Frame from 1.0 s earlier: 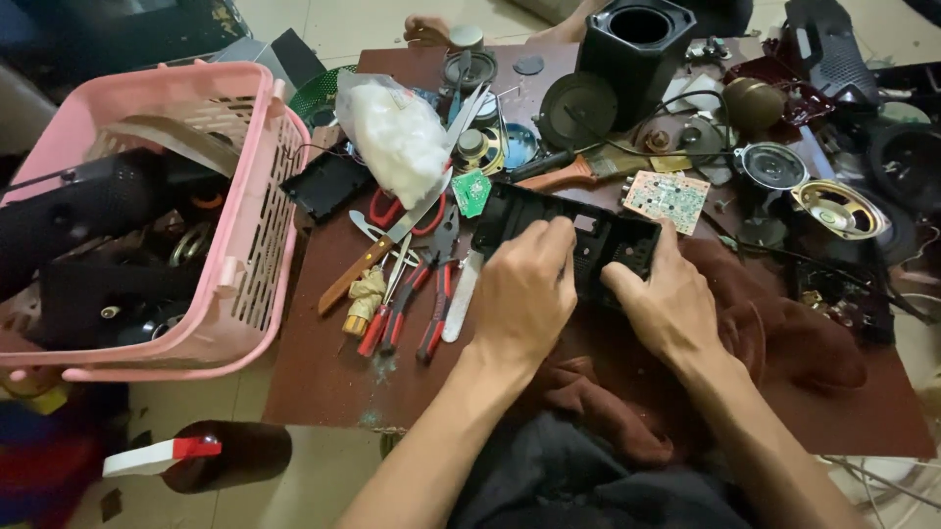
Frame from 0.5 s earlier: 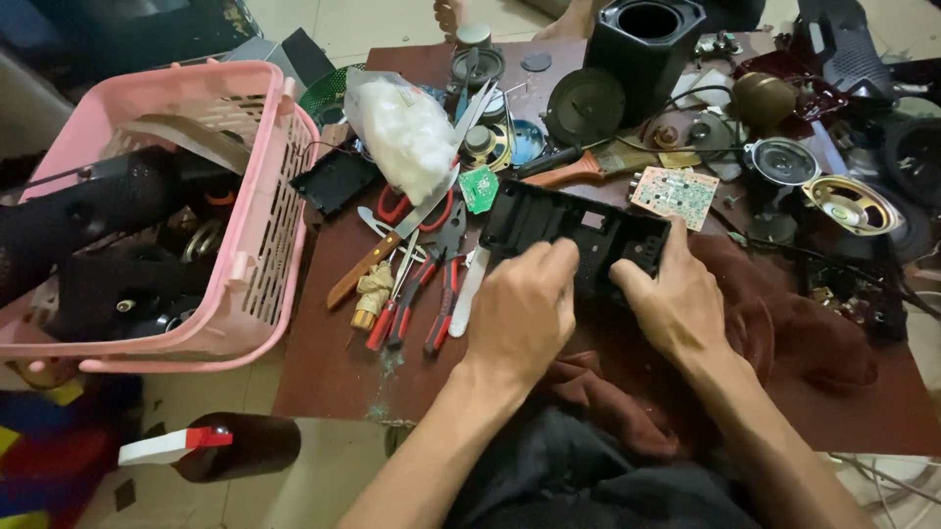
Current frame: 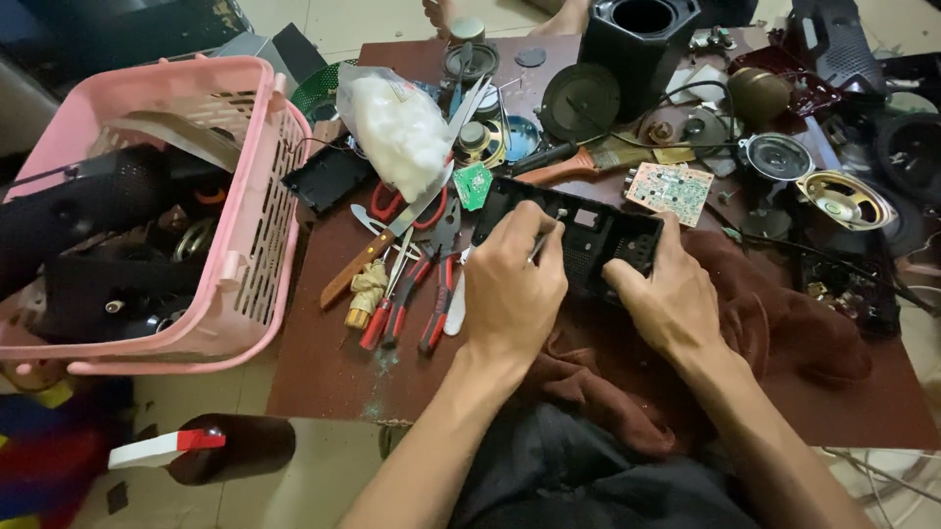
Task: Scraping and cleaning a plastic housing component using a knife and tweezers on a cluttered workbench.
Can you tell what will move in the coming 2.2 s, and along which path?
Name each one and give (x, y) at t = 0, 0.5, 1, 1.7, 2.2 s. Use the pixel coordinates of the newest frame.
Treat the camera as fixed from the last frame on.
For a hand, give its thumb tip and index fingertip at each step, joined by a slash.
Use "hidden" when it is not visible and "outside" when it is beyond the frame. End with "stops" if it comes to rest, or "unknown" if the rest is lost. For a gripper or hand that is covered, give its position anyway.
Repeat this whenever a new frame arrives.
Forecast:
metal tweezers: (540, 242) (526, 232) (542, 240) (559, 240) (556, 240)
left hand: (557, 227)/(554, 236) (555, 222)/(550, 223) (567, 218)/(566, 228) (586, 224)/(582, 231) (582, 227)/(577, 230)

